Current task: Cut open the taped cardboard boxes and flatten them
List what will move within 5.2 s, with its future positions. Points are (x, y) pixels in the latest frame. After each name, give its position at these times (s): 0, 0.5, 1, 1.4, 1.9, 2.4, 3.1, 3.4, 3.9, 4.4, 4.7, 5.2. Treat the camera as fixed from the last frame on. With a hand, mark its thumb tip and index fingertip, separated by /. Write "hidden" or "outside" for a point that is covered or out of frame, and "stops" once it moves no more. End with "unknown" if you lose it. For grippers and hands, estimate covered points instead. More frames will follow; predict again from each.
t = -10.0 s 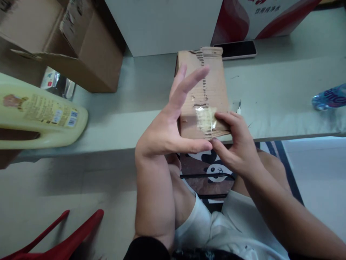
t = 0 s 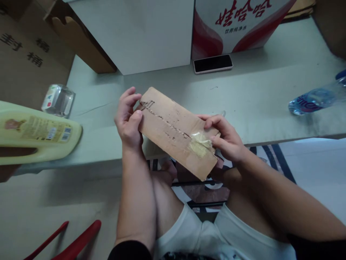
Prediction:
brown taped cardboard box with notched flaps: (177, 132) (179, 129) (181, 127) (181, 122) stops
white utility knife: (222, 116) hidden hidden hidden hidden (224, 121) (261, 112) (295, 112) (260, 138) (259, 136) (260, 137) (260, 140)
left hand: (142, 110)/(142, 99) (142, 113)/(147, 103) (142, 111)/(148, 102) (144, 110)/(150, 105) (192, 125)/(201, 121) (193, 125)/(201, 120) (191, 126)/(195, 119) (192, 126)/(195, 117) (192, 126)/(195, 115) (192, 126)/(196, 118) (193, 126)/(198, 121) (192, 126)/(198, 121)
right hand: (207, 138)/(204, 130) (218, 125)/(207, 116) (203, 158)/(206, 127) (208, 140)/(202, 127) (216, 135)/(208, 120) (214, 130)/(215, 131) (265, 118)/(261, 108) (291, 108)/(280, 105) (241, 139)/(234, 133) (246, 136)/(238, 131) (244, 137)/(237, 133) (239, 139)/(232, 136)

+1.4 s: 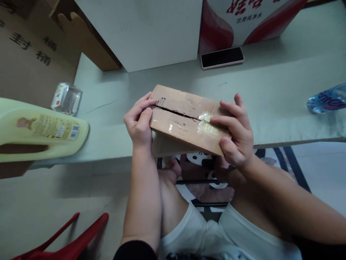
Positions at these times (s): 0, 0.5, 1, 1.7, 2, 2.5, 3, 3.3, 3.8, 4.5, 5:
white utility knife: hidden hidden (232, 119) (279, 110) (323, 110) (277, 138) (276, 137) (277, 138) (277, 141) (267, 140) (255, 143)
left hand: (151, 108)/(157, 103) (202, 124)/(211, 120) (203, 124)/(211, 119) (200, 125)/(205, 118) (201, 125)/(205, 116) (201, 125)/(205, 113) (201, 125)/(206, 117) (202, 125)/(208, 120) stops
right hand: (219, 141)/(212, 126) (227, 135)/(218, 118) (222, 129)/(224, 130) (286, 118)/(281, 105) (323, 106)/(306, 103) (258, 140)/(249, 133) (264, 137)/(254, 131) (262, 138)/(253, 134) (255, 140)/(247, 137) (249, 141)/(242, 135) (237, 146)/(234, 139)

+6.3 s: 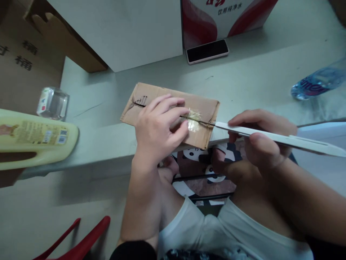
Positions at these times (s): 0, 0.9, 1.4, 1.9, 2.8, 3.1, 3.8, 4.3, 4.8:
brown taped cardboard box with notched flaps: (170, 115) (171, 115) (170, 116) (171, 116) (171, 116) (171, 115) (171, 116) (157, 121) (151, 132)
white utility knife: (276, 137) (248, 134) (266, 131) (250, 137) (273, 134) (282, 104) (227, 108) (217, 106) (216, 110)
left hand: (184, 120)/(190, 117) (184, 121)/(192, 116) (184, 122)/(191, 117) (184, 122)/(191, 117) (184, 121)/(191, 115) (183, 122)/(190, 115) (178, 116)/(179, 117) (136, 112)/(144, 125) (41, 145)/(86, 143)
right hand: (244, 133)/(227, 127) (227, 133)/(213, 128) (250, 129)/(232, 124) (226, 134)/(214, 129) (243, 129)/(230, 126) (279, 100)/(264, 97) (211, 124)/(225, 98) (208, 129)/(206, 124) (200, 144)/(185, 113)

